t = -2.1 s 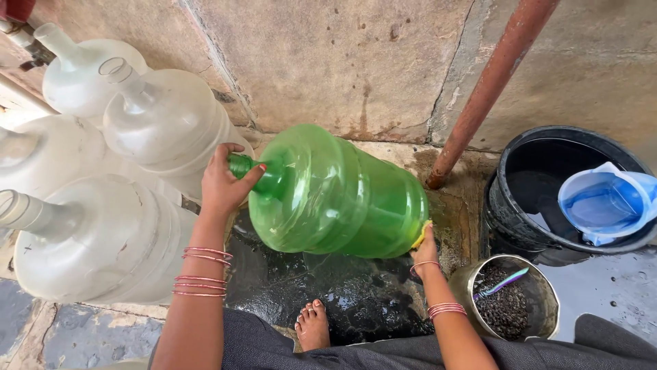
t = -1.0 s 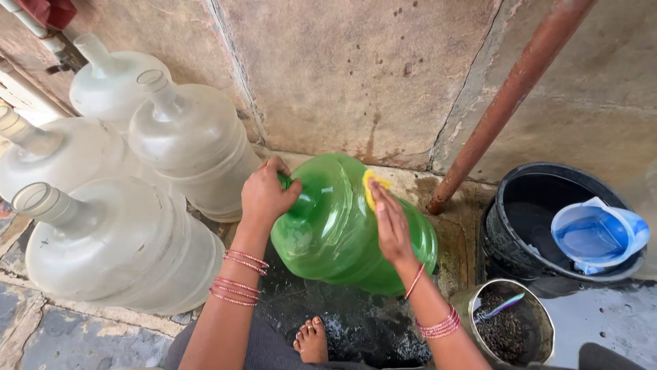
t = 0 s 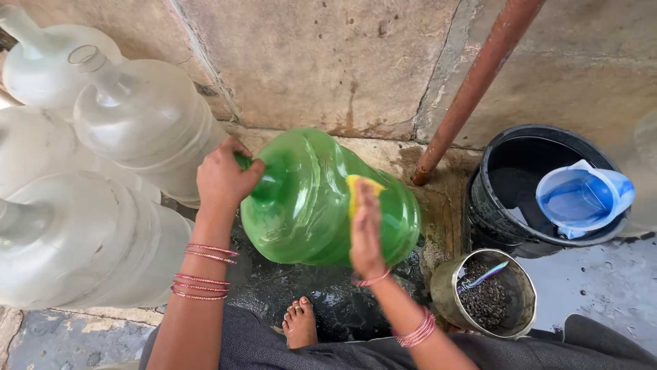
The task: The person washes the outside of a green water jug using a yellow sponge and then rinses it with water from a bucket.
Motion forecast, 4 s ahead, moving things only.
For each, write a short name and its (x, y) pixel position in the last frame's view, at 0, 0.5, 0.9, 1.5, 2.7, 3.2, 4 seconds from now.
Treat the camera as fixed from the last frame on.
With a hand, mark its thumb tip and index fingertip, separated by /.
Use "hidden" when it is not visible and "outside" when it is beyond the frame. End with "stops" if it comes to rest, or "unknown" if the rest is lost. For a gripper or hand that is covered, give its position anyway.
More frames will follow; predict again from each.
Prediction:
green water jug: (326, 200) (325, 200) (327, 194) (340, 202) (318, 203) (322, 191) (318, 203)
yellow sponge: (361, 189) (420, 204) (322, 219) (292, 242) (364, 197) (375, 191) (416, 201)
left hand: (259, 164)/(246, 157) (252, 166)/(238, 160) (251, 164)/(236, 160) (291, 171)/(267, 162) (271, 173)/(253, 165) (265, 165)/(248, 159) (220, 176)/(189, 182)
right hand: (361, 219)/(362, 188) (415, 214)/(423, 204) (312, 260)/(317, 223) (281, 270)/(288, 261) (363, 213)/(371, 176) (375, 213)/(376, 183) (401, 195)/(401, 203)

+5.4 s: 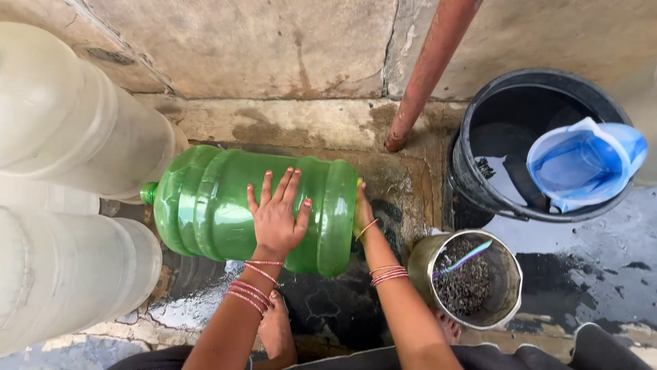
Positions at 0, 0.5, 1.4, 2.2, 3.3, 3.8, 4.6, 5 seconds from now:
green water jug: hidden (257, 212) (258, 214) (270, 219) (293, 233) (312, 235) (320, 235) (322, 234)
yellow sponge: (359, 187) (353, 252) (355, 246) (364, 211) (373, 196) (302, 238) (403, 185) (311, 214)
right hand: (364, 182)/(338, 185) (364, 241)/(348, 221) (366, 232)/(346, 218) (360, 243)/(359, 216) (371, 219)/(367, 191) (298, 275)/(292, 246) (370, 197)/(396, 179) (291, 251)/(306, 217)

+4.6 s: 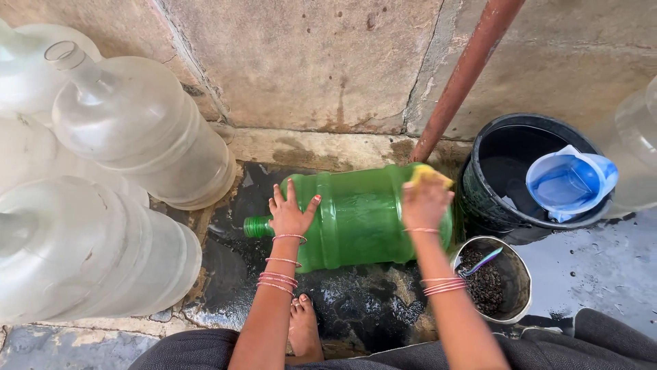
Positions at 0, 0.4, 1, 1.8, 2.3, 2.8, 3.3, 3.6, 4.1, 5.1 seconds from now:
yellow sponge: (429, 177) (360, 195) (343, 234) (444, 184) (391, 214) (343, 231) (457, 218) (443, 188) (408, 211) (483, 250)
left hand: (320, 199)/(288, 179) (318, 196)/(291, 177) (322, 194)/(298, 177) (313, 198)/(290, 181) (314, 193)/(294, 181) (317, 195)/(297, 182) (302, 221)/(273, 211) (306, 201)/(285, 186) (308, 196)/(290, 182) (295, 196)/(279, 191)
right hand: (404, 185)/(423, 174) (345, 222)/(355, 199) (336, 274)/(338, 244) (437, 186)/(448, 181) (391, 216)/(393, 209) (334, 263)/(334, 235) (433, 205)/(449, 214) (416, 189)/(448, 180) (387, 234)/(399, 211) (466, 241)/(483, 233)

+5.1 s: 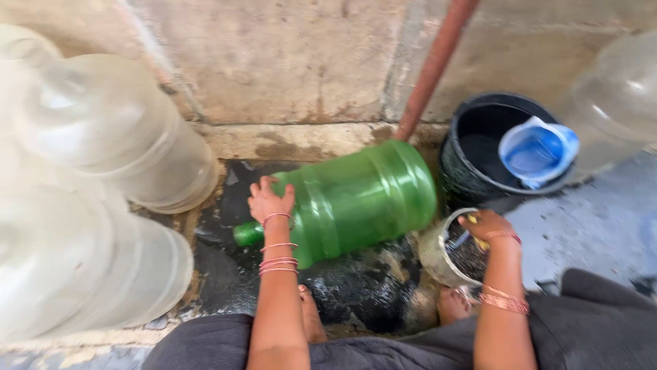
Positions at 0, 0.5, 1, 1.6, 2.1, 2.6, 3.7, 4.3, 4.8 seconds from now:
green water jug: (347, 203) (369, 228) (398, 66) (445, 183) (415, 232) (380, 244) (383, 212) (405, 235) (426, 191)
yellow sponge: (475, 226) hidden hidden (526, 324) stops
left hand: (291, 186)/(274, 183) (258, 244)/(251, 252) (88, 120)/(63, 96) (130, 229)/(126, 185) (176, 242)/(146, 196) (175, 212)/(156, 190) (181, 165)/(188, 156) (217, 194)/(220, 172) (153, 228)/(157, 179)
right hand: (459, 219)/(474, 211) (425, 181)/(444, 190) (552, 105)/(505, 114) (582, 168)/(545, 158) (536, 193)/(499, 193) (495, 204)/(468, 213) (525, 193)/(480, 191) (522, 213)/(490, 204) (572, 195)/(532, 171)

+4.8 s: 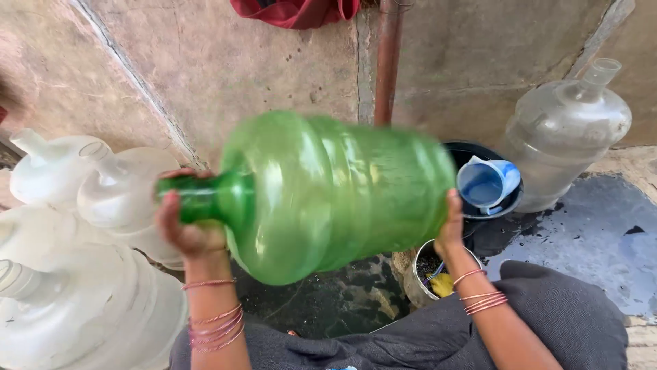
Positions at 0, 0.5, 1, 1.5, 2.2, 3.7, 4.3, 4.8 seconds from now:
green water jug: (334, 195) (311, 235) (348, 262) (394, 206) (383, 186) (412, 174) (361, 171) (370, 204)
left hand: (171, 203)/(174, 185) (333, 208)/(316, 190) (299, 201)/(288, 184) (276, 257)/(298, 241) (288, 253)/(300, 237) (252, 261)/(293, 242) (276, 258)/(286, 238) (297, 259)/(311, 246)
right hand: (453, 196)/(435, 187) (369, 239)/(382, 188) (344, 237)/(355, 203) (508, 157)/(546, 111) (475, 125)/(506, 87) unknown

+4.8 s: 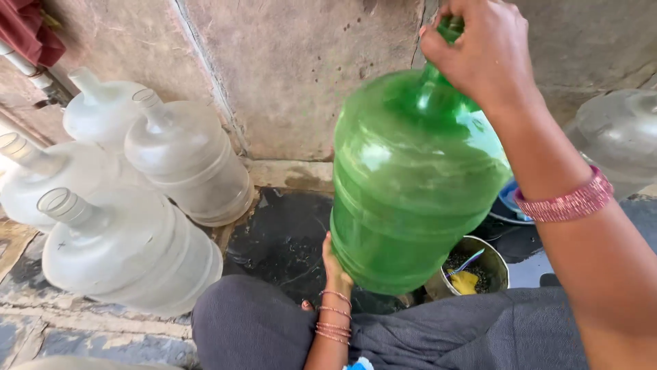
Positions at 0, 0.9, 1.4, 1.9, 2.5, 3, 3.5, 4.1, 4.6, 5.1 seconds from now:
green water jug: (411, 185) (480, 155) (426, 121) (433, 153) (429, 238) (456, 95) (380, 228) (428, 124) (380, 214) (431, 134)
left hand: (319, 231)/(334, 220) (316, 222)/(353, 212) (305, 221)/(317, 202) (333, 219)/(352, 210) (323, 231)/(327, 247) (309, 159)/(276, 86) (308, 172)/(274, 189) (331, 184)/(274, 125) (303, 173)/(272, 187) (314, 185)/(275, 134)
right hand: (428, 31)/(443, 21) (595, 15)/(601, 19) (483, 9)/(497, 10) (434, 5)/(457, 10) (562, 175)/(575, 195) (613, 165)/(585, 148) (492, 211)/(487, 244) (594, 161)/(571, 149) (502, 191)/(498, 209) (606, 145)/(581, 140)

